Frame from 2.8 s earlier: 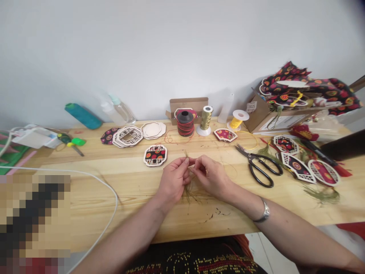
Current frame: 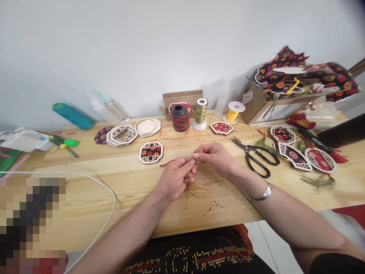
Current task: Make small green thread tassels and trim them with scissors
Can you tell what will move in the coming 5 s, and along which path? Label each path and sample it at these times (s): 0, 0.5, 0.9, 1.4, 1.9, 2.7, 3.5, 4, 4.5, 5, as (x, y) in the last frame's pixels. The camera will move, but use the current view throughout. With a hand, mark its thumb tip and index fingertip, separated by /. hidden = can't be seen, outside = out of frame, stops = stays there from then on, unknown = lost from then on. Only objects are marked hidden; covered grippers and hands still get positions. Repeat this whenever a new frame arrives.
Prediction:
green thread tassel: (189, 178) (186, 164) (183, 162) (184, 152) (181, 149) (191, 183) (188, 180) (187, 180) (185, 178) (184, 179)
right hand: (192, 156)/(196, 160) (195, 147)/(190, 148) (191, 158)/(181, 154) (190, 156)/(194, 165) (197, 147)/(198, 154) (196, 163)/(198, 171) (197, 162)/(194, 166) (198, 158)/(196, 161) (200, 151)/(198, 156) (209, 137)/(206, 135)

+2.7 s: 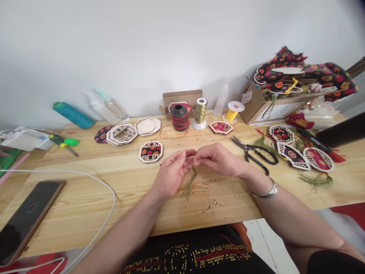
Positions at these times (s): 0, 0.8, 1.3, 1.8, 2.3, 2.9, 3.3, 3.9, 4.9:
green thread tassel: (191, 181) (188, 178) (187, 179) (185, 177) (184, 177) stops
black-handled scissors: (253, 152) (253, 152) (253, 152) (253, 152) (253, 152) (252, 154) (255, 158) (241, 183) (234, 178)
left hand: (187, 152)/(193, 150) (197, 161)/(195, 165) (198, 162)/(198, 165) (196, 160)/(197, 163) (195, 159)/(196, 161) (194, 159)/(196, 160) (193, 157)/(194, 158) stops
right hand: (196, 162)/(198, 169) (197, 160)/(194, 165) (198, 157)/(196, 160) (200, 150)/(199, 155) (209, 136)/(206, 134) (253, 156)/(249, 146) (257, 160)/(254, 151) (243, 173)/(216, 162) (224, 181)/(226, 185)

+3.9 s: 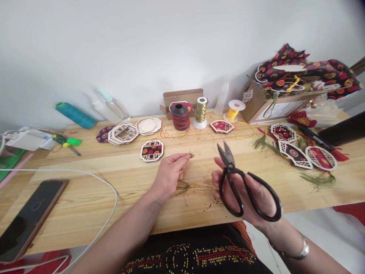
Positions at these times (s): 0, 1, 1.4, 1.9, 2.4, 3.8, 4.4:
black-handled scissors: (241, 181) (233, 176) (224, 176) (218, 172) (217, 170) (266, 156) (266, 156)
right hand: (243, 171)/(215, 161) (223, 180)/(225, 184) (217, 171)/(218, 189) (211, 167)/(211, 185) (209, 168)/(215, 182) (207, 146)/(206, 143) (192, 162)/(189, 155)

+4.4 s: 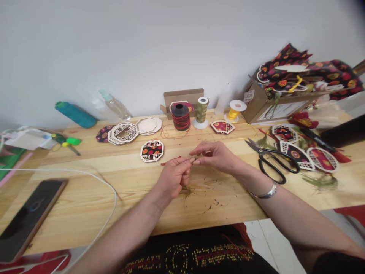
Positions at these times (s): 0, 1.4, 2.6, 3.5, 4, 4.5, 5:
left hand: (196, 160)/(195, 163) (193, 156)/(199, 162) (194, 160)/(201, 164) (200, 161)/(201, 165) (191, 155)/(192, 156) (192, 156)/(192, 158) (188, 154)/(190, 155)
right hand: (193, 163)/(190, 156) (197, 155)/(199, 160) (197, 153)/(205, 161) (197, 153)/(201, 162) (210, 143)/(208, 145) (204, 144)/(204, 148) (193, 165)/(195, 169)

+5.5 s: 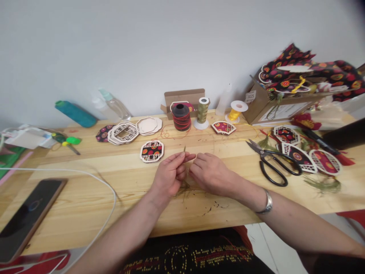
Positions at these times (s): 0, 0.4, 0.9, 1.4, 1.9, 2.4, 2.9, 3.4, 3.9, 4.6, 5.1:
left hand: (187, 154)/(188, 155) (188, 153)/(188, 154) (189, 154)/(192, 154) (190, 154)/(192, 154) (190, 155)/(190, 157) (183, 151)/(185, 152) (182, 151)/(183, 152) (185, 153)/(186, 155) (183, 153)/(185, 154) (184, 153)/(185, 155) (192, 157)/(194, 161)
right hand: (191, 172)/(194, 174) (190, 164)/(188, 165) (190, 165)/(188, 172) (191, 165)/(190, 172) (192, 156)/(193, 155) (191, 167)/(193, 169) (200, 145)/(200, 148) (192, 160)/(189, 163) (191, 163)/(189, 167) (190, 166)/(190, 170) (194, 156)/(191, 155)

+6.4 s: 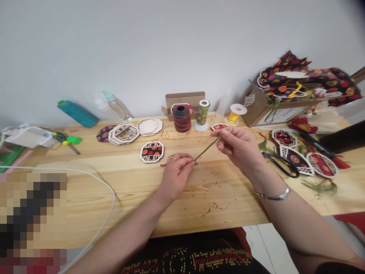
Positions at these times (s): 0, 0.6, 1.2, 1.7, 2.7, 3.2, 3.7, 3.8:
green thread tassel: (206, 148) (202, 153) (190, 171) (190, 180) (186, 189) (187, 191) stops
black-handled scissors: (274, 161) (274, 161) (274, 161) (274, 161) (266, 161) (267, 162) (265, 162) (263, 164)
left hand: (194, 162)/(199, 163) (196, 160)/(204, 170) (194, 160)/(195, 165) (193, 160)/(196, 165) (192, 159)/(194, 164) (193, 158)/(196, 162) stops
right hand: (219, 131)/(217, 137) (209, 146)/(211, 151) (197, 195)/(196, 202) (195, 210)/(193, 218) (266, 174)/(267, 169) (267, 172)/(268, 163) (277, 171)/(270, 162) (278, 172)/(270, 160)

